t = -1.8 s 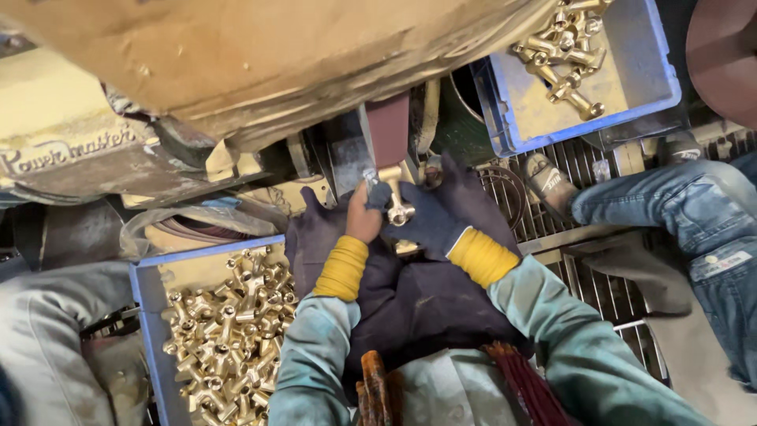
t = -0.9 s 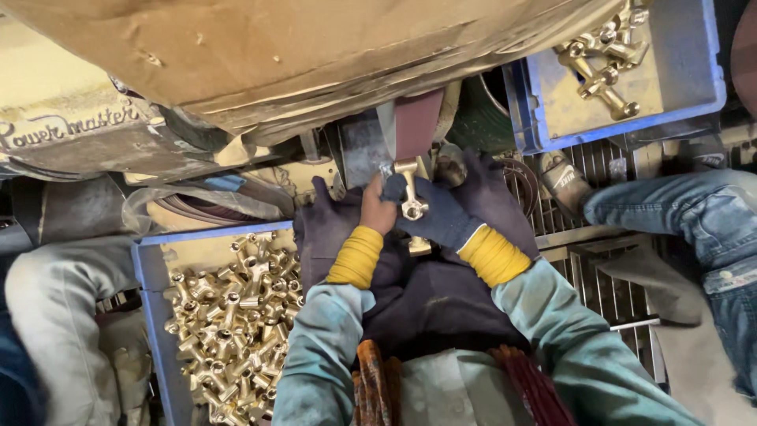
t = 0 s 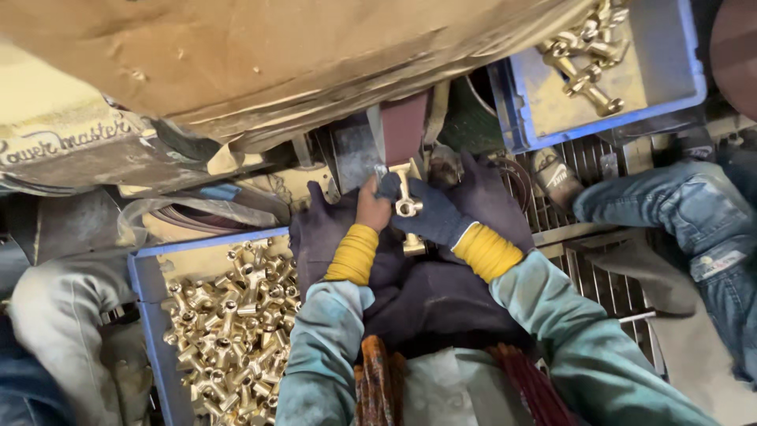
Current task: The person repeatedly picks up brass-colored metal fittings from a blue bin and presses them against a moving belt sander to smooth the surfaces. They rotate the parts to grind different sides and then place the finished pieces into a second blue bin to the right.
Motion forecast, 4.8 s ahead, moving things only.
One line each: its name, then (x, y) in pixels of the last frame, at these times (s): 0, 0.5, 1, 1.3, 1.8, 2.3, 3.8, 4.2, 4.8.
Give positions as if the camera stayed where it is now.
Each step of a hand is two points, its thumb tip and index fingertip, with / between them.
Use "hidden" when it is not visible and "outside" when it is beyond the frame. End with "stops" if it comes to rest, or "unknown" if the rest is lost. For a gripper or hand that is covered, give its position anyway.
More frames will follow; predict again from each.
brass cross-shaped pipe fitting: (407, 207) (442, 303) (465, 226) (437, 159) (430, 145) (438, 166) (437, 164) (430, 149) (440, 166)
left hand: (390, 187)/(391, 178) (400, 281)/(408, 249) (419, 258)/(411, 221) (410, 197)/(406, 180) (409, 187)/(411, 184) (404, 183)/(406, 185) (409, 202)/(409, 190) (406, 194)/(410, 183) (404, 184)/(405, 184)
right hand: (395, 222)/(390, 191) (432, 289)/(433, 259) (459, 246)/(461, 236) (438, 168)/(433, 148) (425, 145)/(424, 140) (423, 180)/(423, 165) (436, 171)/(431, 152) (429, 151)/(424, 151) (438, 166)/(429, 164)

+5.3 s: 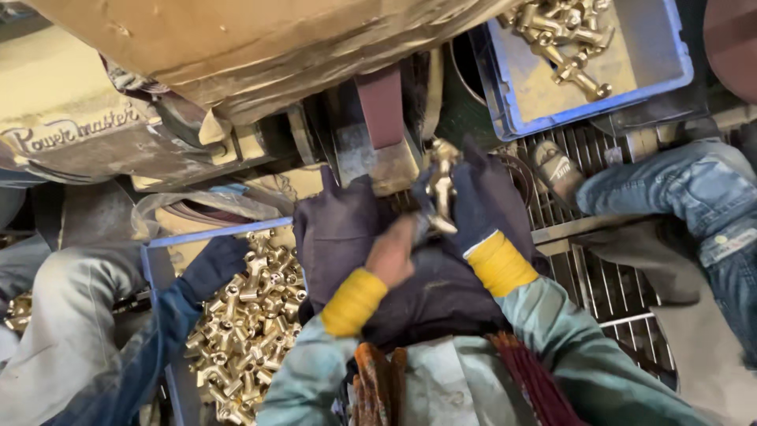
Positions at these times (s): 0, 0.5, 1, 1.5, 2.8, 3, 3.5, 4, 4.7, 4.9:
brass cross-shaped pipe fitting: (442, 187) (455, 262) (433, 140) (430, 116) (456, 216) (461, 204) (434, 142) (428, 121) (430, 143) (427, 157)
left hand: (420, 248)/(410, 214) (411, 250)/(417, 219) (401, 174)/(400, 161) (401, 168)/(402, 148) (403, 236)/(406, 218) (414, 247)/(406, 214) (402, 179)/(401, 166) (406, 161)/(410, 162) (400, 159)/(401, 166) (389, 166)/(393, 174)
right hand: (457, 166)/(429, 169) (459, 234)/(448, 204) (431, 142)/(434, 120) (426, 112)/(421, 115) (461, 211)/(458, 163) (483, 174)/(464, 151) (430, 151)/(426, 135) (427, 122)/(422, 124) (431, 138)/(414, 144) (420, 157)/(405, 160)

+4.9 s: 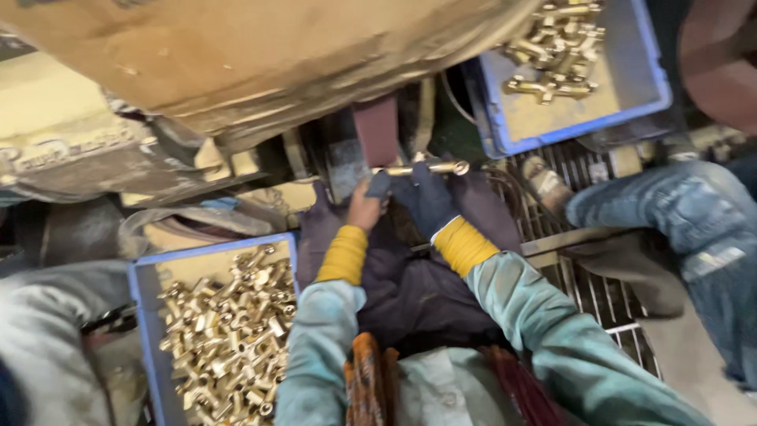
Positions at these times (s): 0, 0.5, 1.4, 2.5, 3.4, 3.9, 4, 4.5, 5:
brass cross-shaped pipe fitting: (420, 168) (285, 251) hidden hidden hidden hidden hidden hidden hidden
brass cross-shaped pipe fitting: hidden hidden (581, 192) (391, 216) (391, 213) (394, 184) (393, 182) (389, 213) (388, 181)
left hand: (382, 177)/(386, 184) (265, 274)/(277, 272) (307, 281)/(318, 275) (374, 193)/(377, 185) (372, 198)/(376, 180) (376, 185)/(376, 174) (375, 182)/(376, 174) (374, 191)/(373, 180) (369, 181)/(372, 172)
right hand: (414, 169)/(398, 171) (501, 100)/(529, 68) (619, 184)/(576, 177) (374, 231)/(384, 205) (375, 228)/(386, 203) (377, 186)/(370, 184) (374, 182)/(369, 187) (376, 227)/(379, 201) (369, 182)/(368, 184)

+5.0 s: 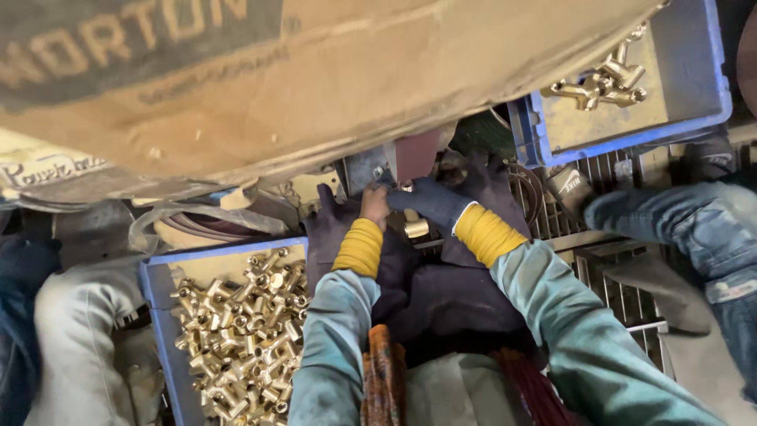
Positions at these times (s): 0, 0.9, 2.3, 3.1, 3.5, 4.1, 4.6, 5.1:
brass cross-shaped pipe fitting: (408, 192) (421, 308) (410, 239) (410, 226) (452, 272) (429, 296) (408, 231) (405, 227)
left hand: (387, 187)/(389, 177) (407, 279)/(405, 254) (394, 212)/(394, 200) (393, 203)/(395, 189) (389, 298)/(390, 267) (423, 291)/(413, 261) (397, 203)/(399, 199) (391, 208)/(395, 194)
right hand: (392, 200)/(389, 199) (428, 314)/(431, 274) (394, 256)/(395, 220) (394, 245)/(393, 215) (418, 287)/(430, 267) (412, 298)/(413, 270) (394, 250)/(393, 217) (391, 249)/(385, 218)

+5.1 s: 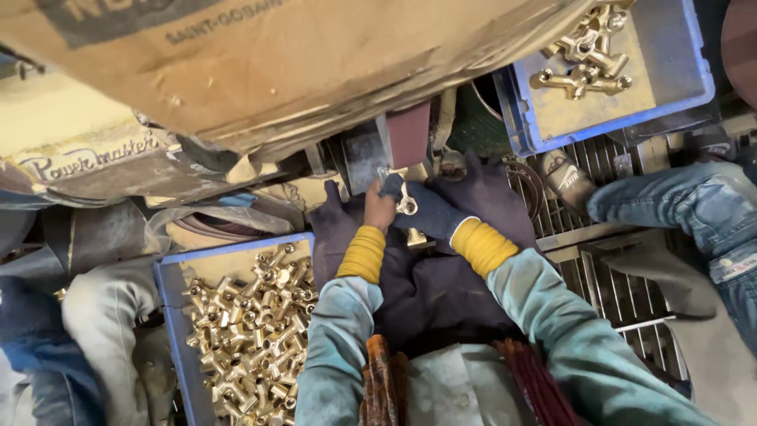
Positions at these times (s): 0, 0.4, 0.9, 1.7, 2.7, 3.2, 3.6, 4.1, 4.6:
brass cross-shaped pipe fitting: (407, 205) (406, 214) (408, 208) (415, 210) (409, 211) (408, 188) (406, 222) (428, 296) (423, 279)
left hand: (393, 191)/(396, 177) (395, 196)/(395, 185) (389, 194)/(394, 177) (403, 189)/(406, 180) (394, 191)/(392, 180) (391, 186)/(390, 176) (388, 200)/(386, 192) (426, 280)/(414, 253) (415, 274)/(397, 237)
right hand: (394, 222)/(387, 194) (395, 231)/(403, 203) (392, 223)/(397, 199) (401, 229)/(392, 191) (396, 228)/(396, 204) (393, 198)/(385, 190) (397, 244)/(397, 218) (429, 318)/(427, 247) (414, 288)/(414, 251)

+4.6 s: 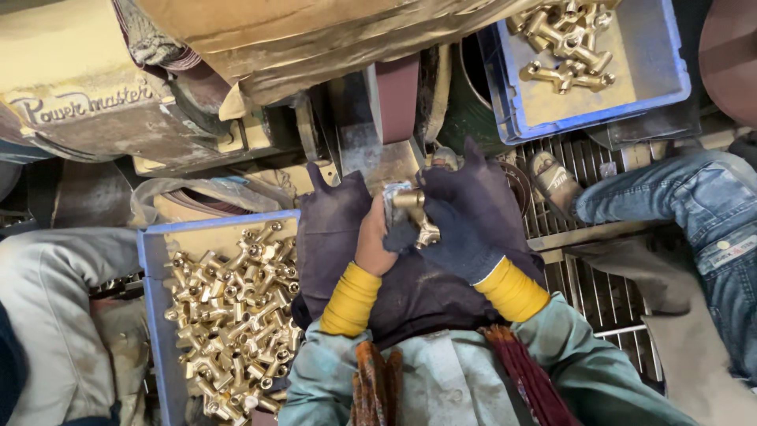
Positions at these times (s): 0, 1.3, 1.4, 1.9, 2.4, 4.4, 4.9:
brass cross-shaped pipe fitting: (425, 231) (430, 210) (425, 201) (416, 176) (412, 153) (460, 218) (434, 120)
left hand: (418, 220)/(402, 186) (413, 203)/(407, 169) (402, 190)/(404, 162) (399, 162)/(405, 150) (395, 153)/(394, 142) (406, 226)/(408, 196) (407, 155)/(409, 153)
right hand: (415, 243)/(417, 205) (417, 231)/(413, 197) (410, 221)/(420, 181) (402, 187)/(400, 159) (399, 156)/(396, 148) (464, 200)/(448, 202) (436, 117)/(429, 103)

